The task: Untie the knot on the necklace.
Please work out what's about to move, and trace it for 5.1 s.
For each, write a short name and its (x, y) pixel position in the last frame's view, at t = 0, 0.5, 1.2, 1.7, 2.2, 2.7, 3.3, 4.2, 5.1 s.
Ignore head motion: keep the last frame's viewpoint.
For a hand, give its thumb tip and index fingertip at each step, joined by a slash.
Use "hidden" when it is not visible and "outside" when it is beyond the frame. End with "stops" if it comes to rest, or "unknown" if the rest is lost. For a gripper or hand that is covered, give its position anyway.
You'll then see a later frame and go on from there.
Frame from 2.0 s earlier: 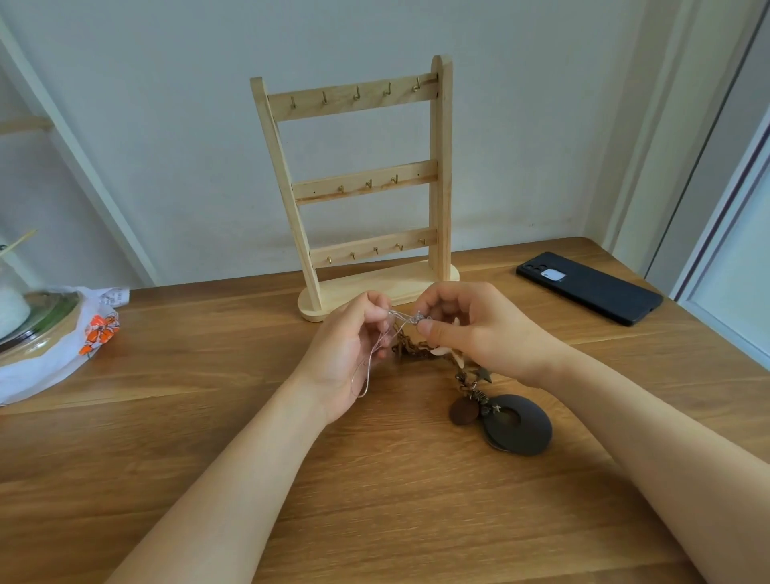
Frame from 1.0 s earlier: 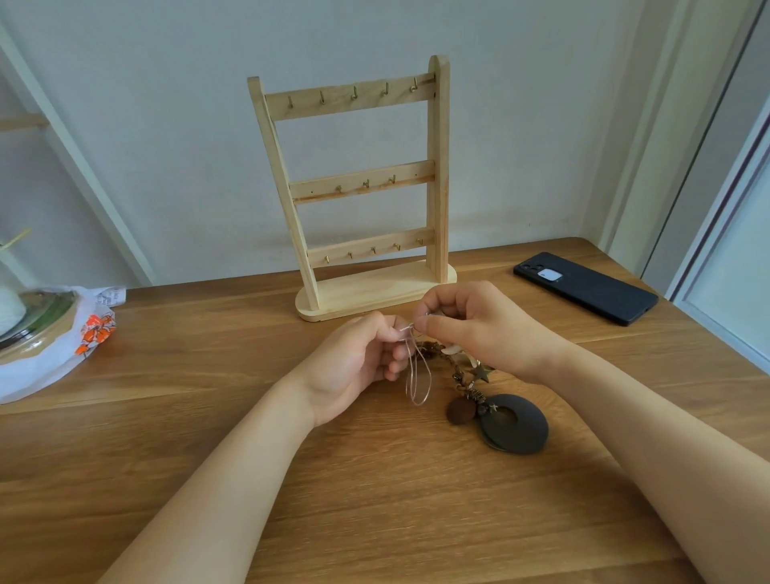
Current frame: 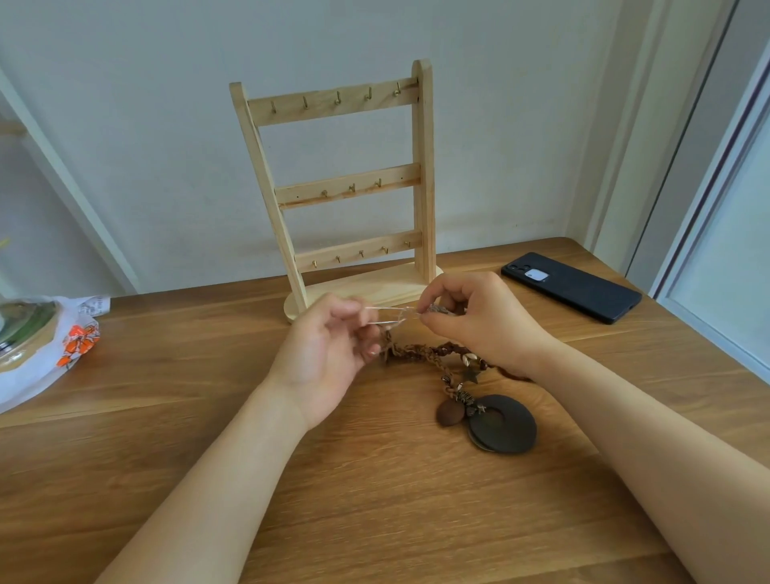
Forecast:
thin cord necklace with starfish pendant: (409, 314) (402, 309) (414, 333) (424, 331) (393, 321) (405, 319) (409, 300) (414, 290) (398, 325)
left hand: (361, 307)/(354, 327) (333, 289)/(345, 271) (385, 309)/(396, 304) (347, 289)/(347, 308) (350, 301)/(357, 280) (387, 334)/(375, 259) (375, 308)/(356, 268) (362, 342)/(356, 337) (328, 301)/(327, 272)
right hand: (427, 314)/(422, 311) (419, 311)/(418, 320) (413, 309)/(411, 314) (416, 336)/(428, 328) (409, 322)/(403, 325) (412, 313)/(405, 310) (427, 292)/(422, 290) (457, 267)/(457, 269) (430, 331)/(422, 327)

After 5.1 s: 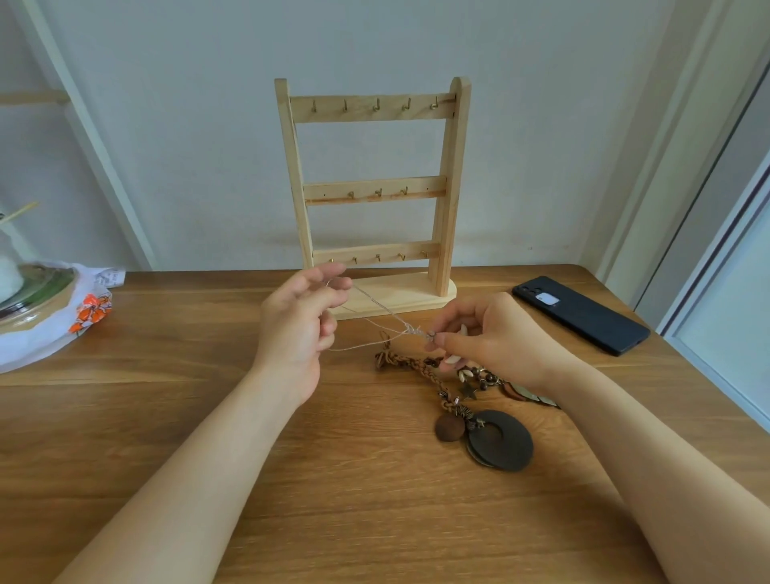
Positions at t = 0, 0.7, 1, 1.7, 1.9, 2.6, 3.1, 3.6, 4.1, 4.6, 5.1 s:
thin cord necklace with starfish pendant: (409, 331) (411, 337) (418, 325) (427, 326) (423, 327) (414, 327) (405, 333) (407, 334) (408, 338) (413, 344) (408, 366)
left hand: (343, 300)/(345, 271) (357, 304)/(362, 292) (404, 324)/(411, 324) (412, 334)/(413, 333) (407, 335)/(409, 334) (394, 311)/(412, 321) (398, 331)/(404, 330) (402, 333)/(403, 334) (405, 338)/(402, 335) (393, 326)/(397, 327) (402, 341)/(408, 348)
right hand: (440, 340)/(432, 336) (428, 327)/(426, 331) (428, 324)/(423, 324) (420, 331)/(424, 327) (416, 335)/(419, 327) (424, 321)/(422, 328) (413, 326)/(412, 330) (417, 330)/(404, 324) (416, 337)/(411, 331) (420, 315)/(414, 318) (416, 346)/(411, 341)

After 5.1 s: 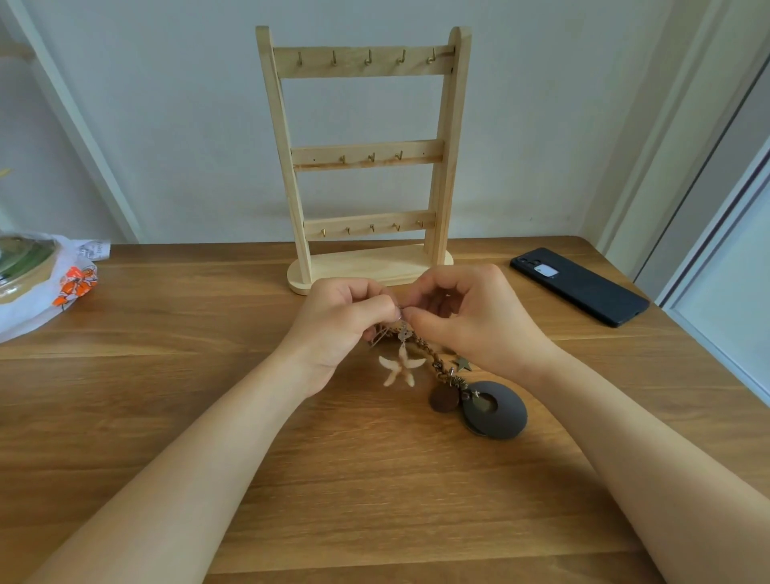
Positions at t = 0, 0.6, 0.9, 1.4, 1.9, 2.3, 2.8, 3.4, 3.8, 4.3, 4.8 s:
thin cord necklace with starfish pendant: (402, 340) (407, 321) (404, 316) (425, 292) (416, 313) (426, 301) (427, 296) (414, 304) (399, 315) (411, 304) (416, 323)
left hand: (396, 314)/(401, 321) (394, 304)/(395, 303) (388, 304)/(400, 296) (377, 288)/(389, 296) (400, 291)/(407, 296) (382, 261)/(376, 285) (380, 264)/(395, 238) (414, 295)/(413, 298) (391, 264)/(369, 302) (377, 267)/(357, 299) (399, 290)/(405, 296)
right hand: (410, 319)/(405, 314) (418, 308)/(421, 311) (407, 305)/(405, 305) (436, 269)/(440, 271) (421, 283)/(424, 283) (424, 286)/(423, 285) (428, 289)/(427, 287) (415, 302)/(415, 299) (400, 315)/(404, 316) (415, 287)/(416, 296) (415, 286)/(414, 292)

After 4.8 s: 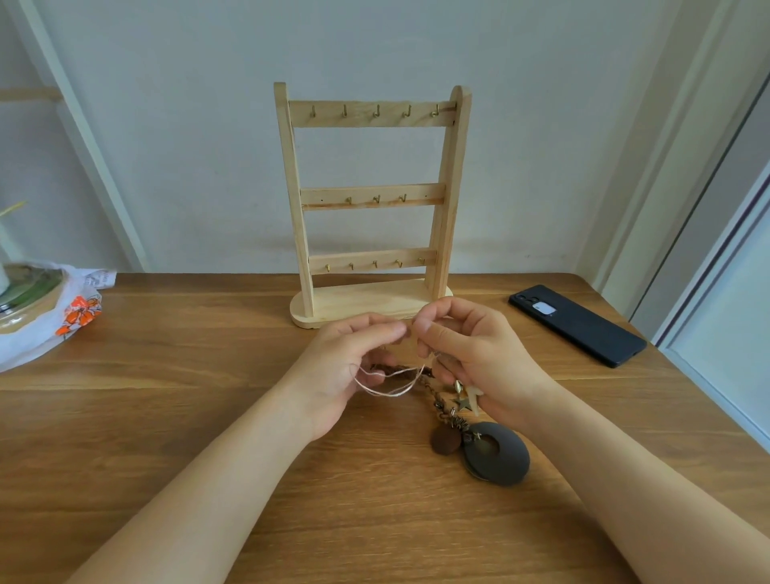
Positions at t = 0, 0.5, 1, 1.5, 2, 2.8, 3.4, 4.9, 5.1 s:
thin cord necklace with starfish pendant: (419, 361) (422, 341) (413, 322) (397, 330) (408, 348) (406, 352) (414, 344) (418, 338) (411, 342)
left hand: (403, 328)/(408, 334) (343, 287)/(342, 303) (342, 291)/(355, 261) (324, 286)/(335, 274) (401, 340)/(405, 343) (388, 335)/(404, 341) (394, 326)/(404, 332) (405, 341)/(407, 337) (403, 346)/(405, 341)
right hand: (418, 325)/(417, 331) (439, 306)/(448, 332) (448, 339)/(421, 300) (425, 342)/(424, 343) (420, 343)/(419, 338) (413, 344)/(410, 340) (422, 338)/(417, 330) (420, 343)/(417, 333) (418, 343)/(414, 342)

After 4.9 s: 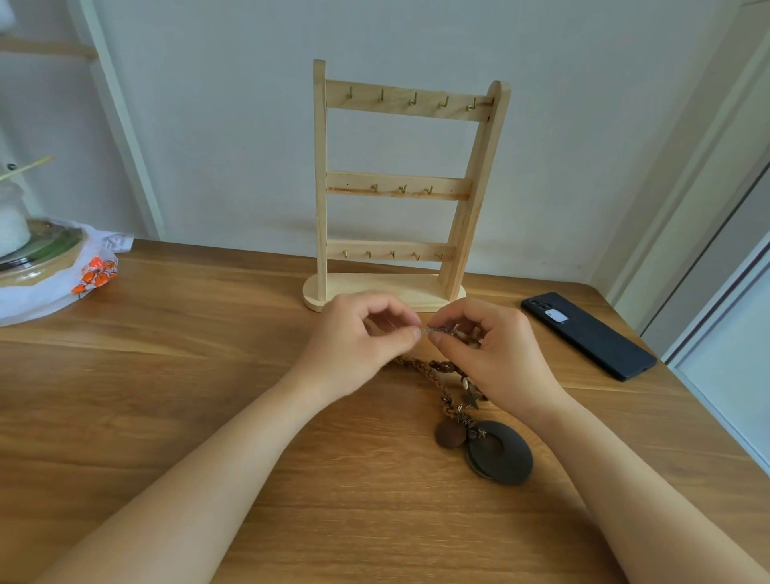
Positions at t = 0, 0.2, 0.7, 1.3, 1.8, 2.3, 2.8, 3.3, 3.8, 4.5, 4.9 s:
thin cord necklace with starfish pendant: (432, 330) (425, 334) (420, 338) (418, 329) (430, 330) (426, 331) (421, 334) (422, 336) (422, 316) (456, 307) (490, 294)
brown braided necklace with dark disc pendant: (468, 424) (468, 424) (468, 424) (468, 424) (468, 424) (468, 424) (468, 424) (468, 424) (431, 391) (434, 373) (423, 395)
left hand: (419, 332)/(422, 328) (417, 336)/(419, 332) (416, 331)/(411, 332) (405, 325)/(402, 325) (413, 327)/(422, 328) (403, 308)/(414, 314) (388, 294)/(399, 309) (399, 319)/(397, 335) (347, 265)/(349, 271) (404, 310)/(423, 298) (430, 367)/(433, 347)
right hand: (433, 336)/(431, 325) (431, 335)/(427, 334) (424, 340)/(421, 342) (430, 331)/(426, 332) (429, 334)/(425, 330) (435, 335)/(434, 334) (439, 337)/(438, 339) (435, 338)/(437, 341) (439, 322)/(440, 331) (464, 280)/(461, 288) (496, 262)/(494, 271)

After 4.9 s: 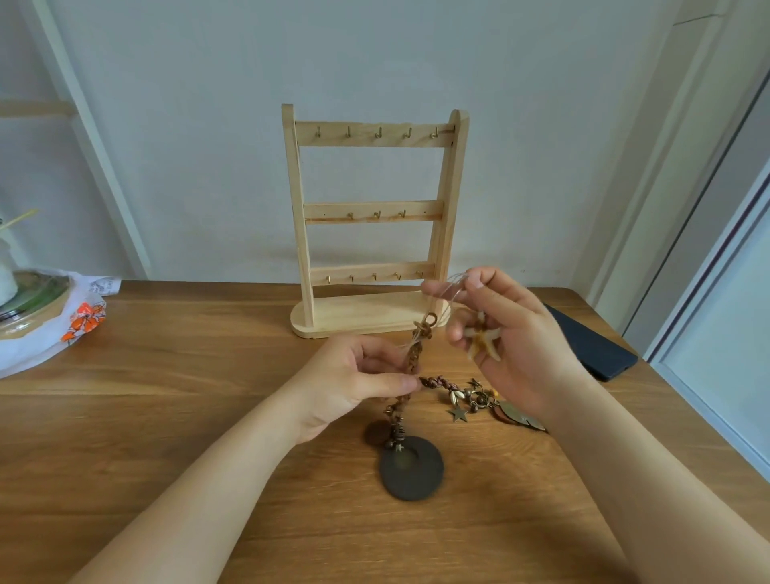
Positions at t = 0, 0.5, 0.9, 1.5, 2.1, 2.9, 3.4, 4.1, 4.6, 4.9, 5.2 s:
thin cord necklace with starfish pendant: (463, 313) (501, 312) (418, 335) (406, 345) (406, 349) (404, 359) (407, 354) (398, 360) stops
brown braided necklace with dark disc pendant: (409, 415) (394, 430) stops
left hand: (415, 387)/(417, 367) (404, 408)/(401, 388) (386, 333)/(392, 311) (327, 284)/(334, 308) (329, 310)/(338, 293) (399, 363)/(398, 360) (396, 349)/(401, 338) (398, 355)/(399, 351) (397, 368)/(393, 369) (387, 356)/(386, 358) (392, 357)/(396, 362)
right hand: (466, 282)/(465, 291) (487, 283)/(484, 289) (430, 333)/(422, 338) (429, 344)/(425, 349) (427, 349)/(425, 348) (410, 360)/(408, 359) (417, 354)/(414, 352) (400, 366)/(395, 373) (406, 359)/(405, 366) stops

